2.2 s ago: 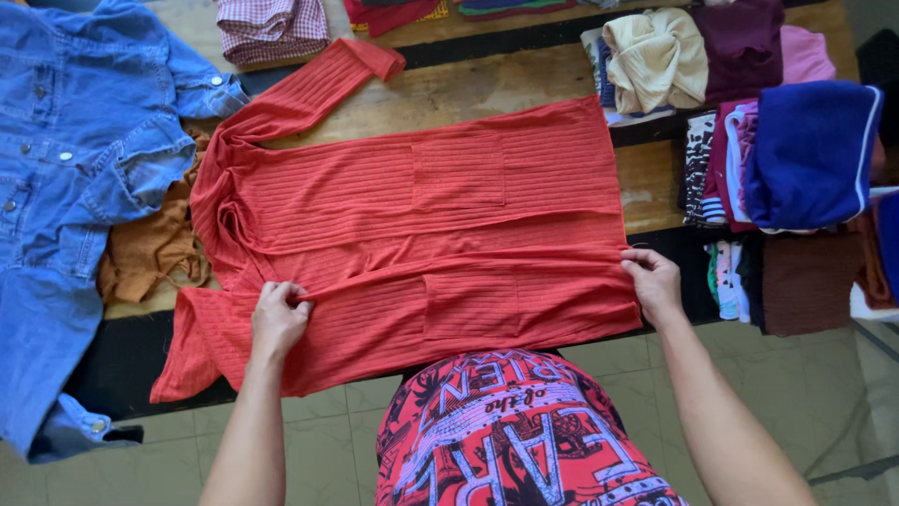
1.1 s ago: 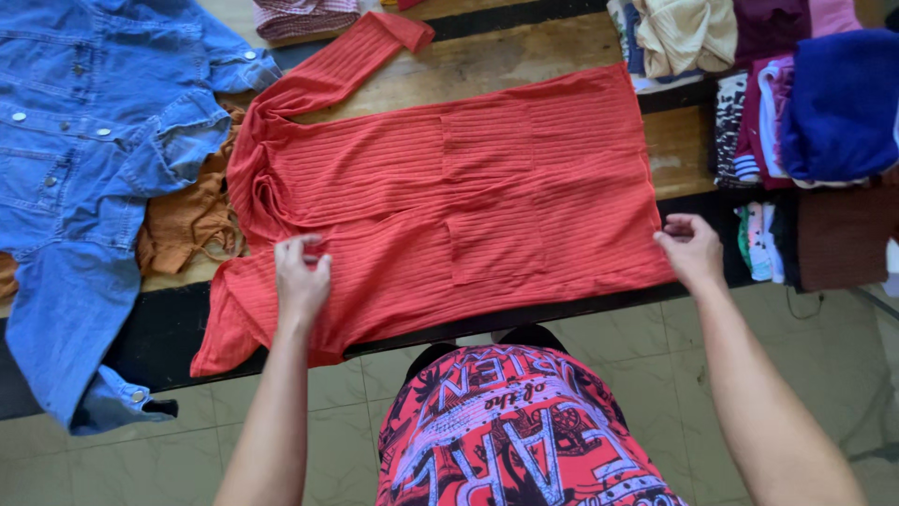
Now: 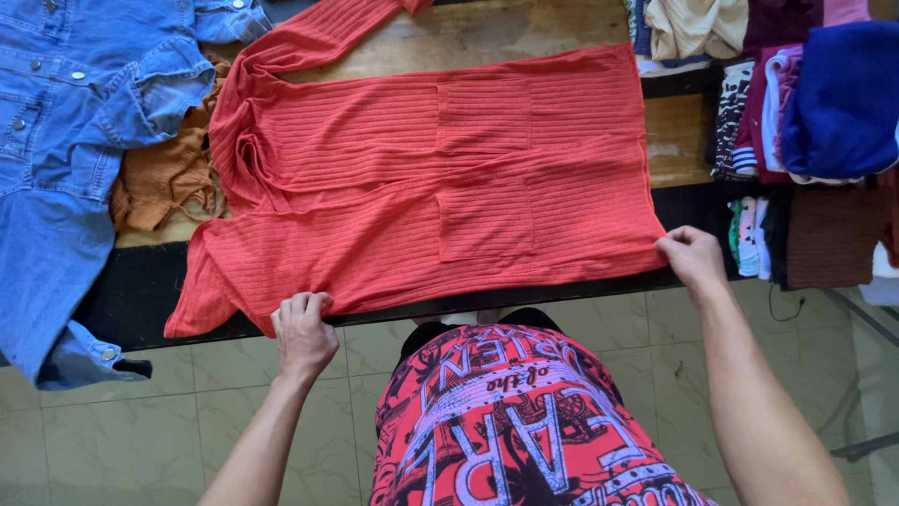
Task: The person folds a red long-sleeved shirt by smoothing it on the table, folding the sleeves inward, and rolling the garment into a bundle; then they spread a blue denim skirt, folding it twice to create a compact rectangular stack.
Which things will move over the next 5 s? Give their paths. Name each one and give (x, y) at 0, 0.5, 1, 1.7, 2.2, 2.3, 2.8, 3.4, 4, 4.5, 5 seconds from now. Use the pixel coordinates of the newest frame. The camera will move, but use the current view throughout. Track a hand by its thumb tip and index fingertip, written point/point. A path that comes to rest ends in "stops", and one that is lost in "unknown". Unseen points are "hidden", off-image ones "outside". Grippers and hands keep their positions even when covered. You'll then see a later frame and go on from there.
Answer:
red ribbed long-sleeved shirt: (433, 186) (442, 190) (450, 195) (454, 191) (455, 178) (456, 174) (453, 172) (455, 149) (456, 143) (458, 168) (458, 168)
blue denim jacket: (67, 105) (67, 105) (67, 105) (67, 105) (67, 105) (67, 105) (67, 105) (67, 105) (67, 105) (67, 105) (90, 112)
orange-brown garment: (162, 179) (162, 179) (162, 179) (162, 179) (162, 179) (162, 179) (162, 179) (162, 179) (162, 179) (162, 179) (236, 201)
left hand: (321, 324)/(328, 300) (310, 324)/(314, 315) (330, 334)/(336, 324) (364, 211)/(340, 175) (353, 183)/(332, 147) (351, 176)/(331, 142) (344, 153)/(325, 122) (345, 94)/(323, 59) (379, 230)/(361, 199) (377, 251)/(359, 220) (248, 223)/(221, 177)
right hand: (658, 245)/(661, 246) (707, 269)/(719, 259) (684, 286)/(687, 275) (574, 192)/(597, 153) (576, 161)/(601, 124) (576, 157)/(601, 118) (584, 127)/(609, 96) (564, 66)/(585, 30) (535, 215)/(551, 174) (547, 231)/(567, 192) (487, 240)/(501, 197)

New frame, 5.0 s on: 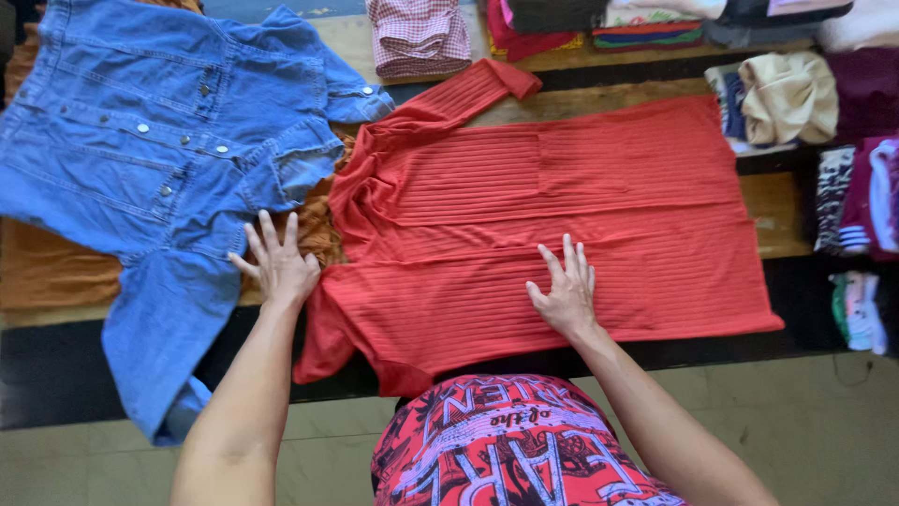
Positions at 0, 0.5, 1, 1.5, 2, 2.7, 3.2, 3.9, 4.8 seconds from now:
red ribbed long-sleeved shirt: (534, 236) (534, 236) (534, 236) (541, 240) (509, 223) (487, 215) (479, 215) (488, 224) (528, 227)
blue denim jacket: (183, 152) (124, 134) stops
orange-brown garment: (302, 236) (253, 230) (183, 227) stops
left hand: (308, 256)/(290, 214) (209, 249)/(193, 207) (306, 290)/(298, 270) (332, 333)/(330, 296) (186, 345)/(152, 331) (211, 280)/(198, 266) (186, 299)/(152, 293) (129, 283)/(122, 256) (438, 336)/(453, 320)
right hand: (528, 285)/(543, 245) (527, 280)/(547, 240) (534, 284)/(552, 245) (633, 280)/(669, 258) (622, 280)/(657, 258) (466, 293)/(476, 288) (479, 289)/(491, 288) (479, 288)/(489, 288) (485, 298)/(491, 296)

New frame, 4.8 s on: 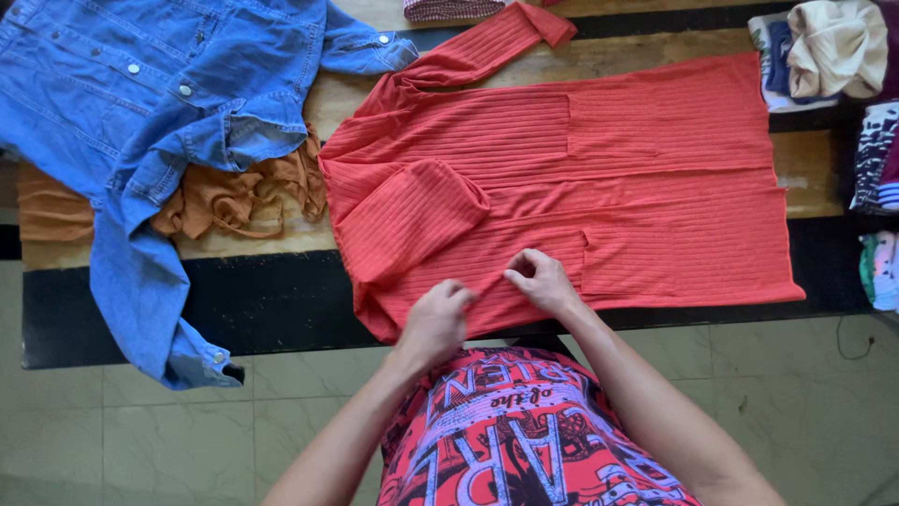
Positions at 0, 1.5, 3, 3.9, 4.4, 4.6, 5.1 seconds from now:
red ribbed long-sleeved shirt: (562, 197) (512, 206) (512, 212) (512, 179) (520, 179) stops
left hand: (460, 311)/(475, 295) (393, 415)/(385, 412) (337, 205)/(341, 205) (324, 261)/(309, 236) (282, 242)/(271, 239) (323, 252)/(297, 238) (271, 248)/(279, 255)
right hand: (507, 273)/(514, 271) (638, 281)/(629, 266) (732, 303)/(733, 292) (712, 226)/(733, 213) (667, 239)/(681, 231) (670, 242)/(684, 234) (571, 243)/(576, 236)

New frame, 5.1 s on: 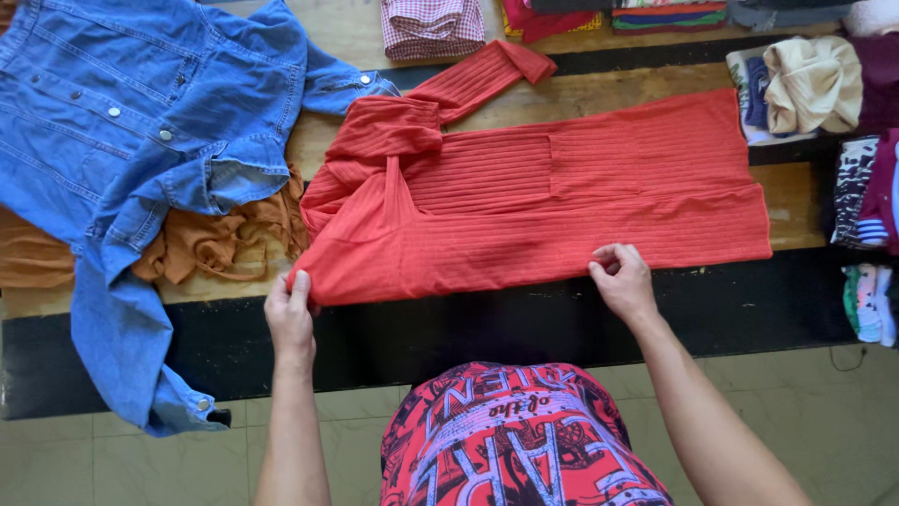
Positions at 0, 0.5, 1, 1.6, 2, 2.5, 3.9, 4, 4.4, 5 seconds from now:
red ribbed long-sleeved shirt: (537, 208) (526, 206) (514, 213) (516, 232) (543, 228) (534, 225) (529, 228) (530, 227) (525, 222) (513, 217)
left hand: (304, 271)/(311, 278) (326, 268)/(301, 249) (383, 272)/(373, 250) (366, 180)/(370, 146) (330, 120)/(332, 90) (386, 261)/(387, 230) (321, 300)/(317, 282) (315, 291)/(313, 286) (321, 282)/(312, 263) (394, 162)/(409, 139)
right hand: (593, 264)/(598, 257) (602, 272)/(604, 269) (613, 279)/(614, 268) (595, 270)/(597, 267) (532, 242)/(528, 236) (560, 254)/(557, 249) (636, 279)/(635, 256) (640, 277)/(641, 253) (633, 272)/(639, 251) (665, 151)/(666, 140)

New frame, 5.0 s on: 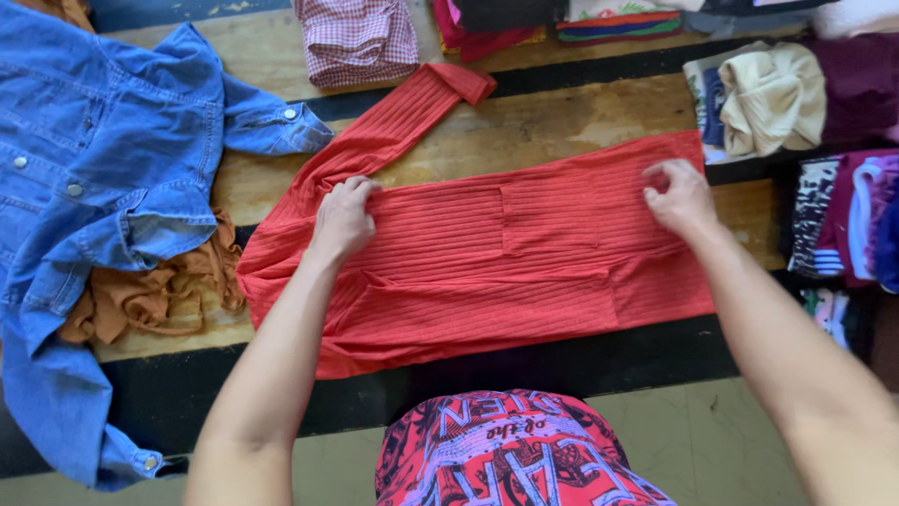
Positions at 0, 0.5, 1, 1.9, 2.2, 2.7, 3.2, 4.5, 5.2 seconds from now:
red ribbed long-sleeved shirt: (492, 264) (497, 255) (508, 255) (482, 254) (479, 248) (473, 264) (482, 280) (518, 292) (519, 287)
left hand: (363, 214)/(378, 189) (280, 301)/(277, 273) (276, 351)/(263, 348) (306, 187)/(307, 176) (281, 180)/(272, 170) (330, 300)/(276, 268) (301, 324)/(262, 307) (327, 298)/(339, 280) (300, 271)/(312, 254)
right hand: (648, 189)/(650, 176) (656, 192)/(671, 152) (568, 275)/(575, 247) (653, 171)/(645, 129) (664, 162)/(656, 152) (685, 248)/(683, 240) (675, 259)/(681, 236) (559, 300)/(557, 254) (608, 336)/(618, 318)

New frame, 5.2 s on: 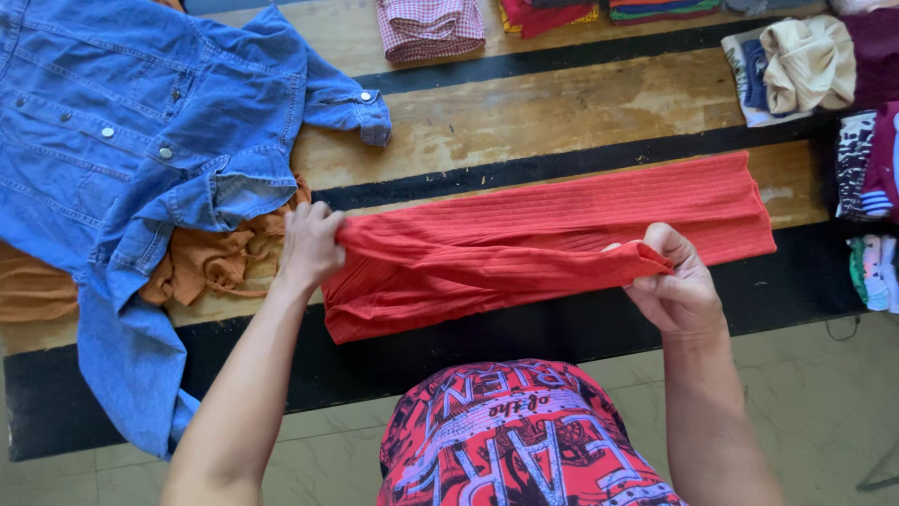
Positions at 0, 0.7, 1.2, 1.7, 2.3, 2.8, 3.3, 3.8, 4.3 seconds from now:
red ribbed long-sleeved shirt: (551, 246) (557, 247) (552, 242) (523, 245) (497, 257) (503, 271) (531, 273) (514, 267) (485, 259)
left hand: (334, 243)/(344, 227) (358, 249)/(358, 243) (362, 242)/(362, 239) (467, 262)/(470, 244) (509, 280)/(502, 248) (439, 289)/(417, 268) (409, 284)/(393, 259) (460, 285)/(451, 251) (467, 260)/(467, 228)
right hand: (643, 283)/(653, 265) (646, 221)/(658, 213) (629, 239)/(621, 203) (685, 232)/(693, 214) (696, 232)/(727, 213) (555, 274)/(571, 273) (605, 267)/(619, 250) (695, 231)/(747, 212) (681, 242)/(703, 230)

